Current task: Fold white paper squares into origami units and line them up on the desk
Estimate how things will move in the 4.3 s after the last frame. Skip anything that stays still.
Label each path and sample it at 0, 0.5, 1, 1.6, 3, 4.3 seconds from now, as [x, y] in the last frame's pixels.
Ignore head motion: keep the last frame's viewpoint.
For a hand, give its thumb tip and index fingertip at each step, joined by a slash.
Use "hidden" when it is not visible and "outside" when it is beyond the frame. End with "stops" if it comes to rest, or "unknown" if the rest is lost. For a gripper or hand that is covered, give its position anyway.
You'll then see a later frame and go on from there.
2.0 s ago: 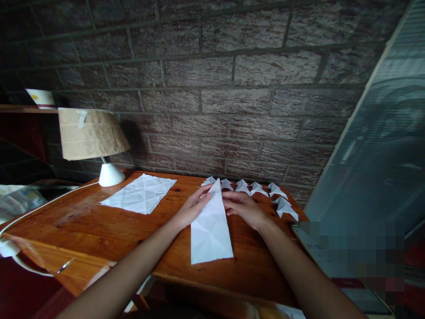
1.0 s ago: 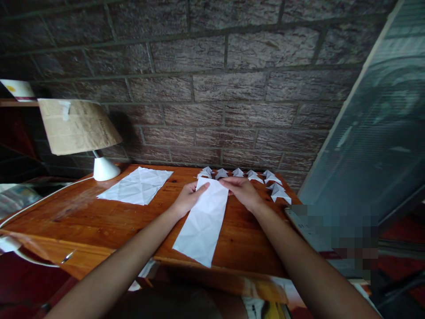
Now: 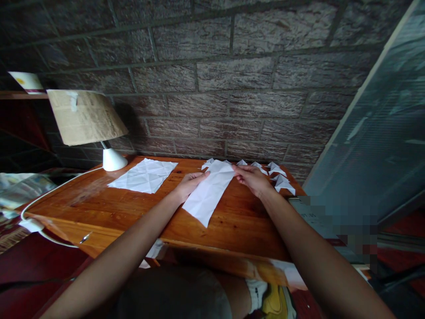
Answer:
folded white paper sheet: [210, 191] [217, 186] [212, 167] [221, 176] [214, 186] [213, 194]
left hand: [210, 174]/[211, 180] [210, 173]/[209, 182] [198, 161]/[204, 165] [203, 169]/[199, 165] [209, 176]/[210, 178] [206, 178]/[208, 176]
right hand: [230, 166]/[234, 171] [240, 161]/[243, 166] [220, 170]/[217, 169] [234, 173]/[233, 170] stops

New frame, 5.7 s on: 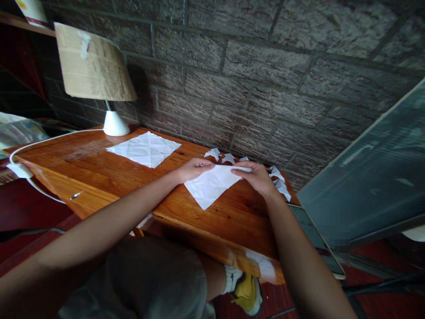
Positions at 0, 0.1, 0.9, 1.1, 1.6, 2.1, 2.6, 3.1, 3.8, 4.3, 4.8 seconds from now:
folded white paper sheet: [214, 183] [214, 183] [215, 179] [215, 176] [217, 174] [217, 177] [213, 179] [214, 179] [213, 181] [214, 183] [216, 184]
left hand: [218, 167]/[218, 172] [217, 165]/[218, 171] [219, 171]/[221, 161] [217, 167]/[219, 156] [217, 159]/[217, 170] [219, 164]/[220, 171] [219, 166]/[219, 169] [219, 166]/[220, 168] [220, 168]/[219, 168] [219, 169]/[218, 169] [222, 172]/[221, 171]
right hand: [232, 171]/[232, 167] [232, 170]/[233, 167] [238, 161]/[237, 156] [244, 160]/[242, 153] [239, 160]/[242, 165] [239, 162]/[240, 159] [235, 166]/[236, 160] [238, 165]/[239, 160] stops

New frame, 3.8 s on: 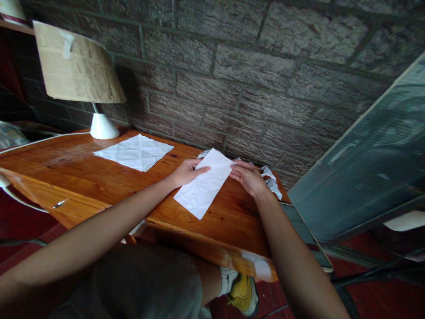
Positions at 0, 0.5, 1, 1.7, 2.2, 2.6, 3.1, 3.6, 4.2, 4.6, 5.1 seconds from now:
folded white paper sheet: [206, 183] [207, 185] [209, 186] [202, 190] [202, 190] [204, 189] [206, 181] [208, 178] [214, 176] [221, 171] [227, 168]
right hand: [230, 166]/[232, 162] [232, 162]/[233, 160] [230, 163]/[233, 161] [219, 167]/[220, 170] [219, 169]/[221, 170] [222, 167]/[222, 167] [227, 161]/[227, 164] [230, 160]/[232, 164] [236, 157]/[237, 162] [243, 155]/[244, 159] [249, 154]/[250, 158]

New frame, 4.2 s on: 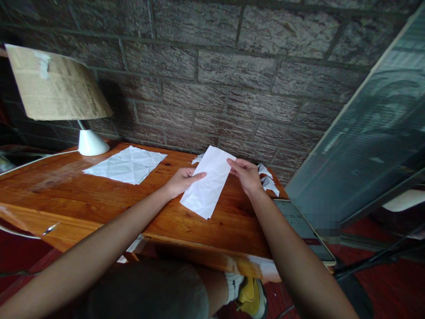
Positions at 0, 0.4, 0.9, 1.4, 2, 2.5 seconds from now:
folded white paper sheet: [209, 181] [215, 175] [221, 171] [226, 166] [227, 166] [206, 183]
right hand: [228, 160]/[230, 164] [234, 157]/[237, 160] [240, 155]/[243, 159] [247, 153]/[250, 158] [248, 152]/[251, 157] [225, 160]/[225, 163]

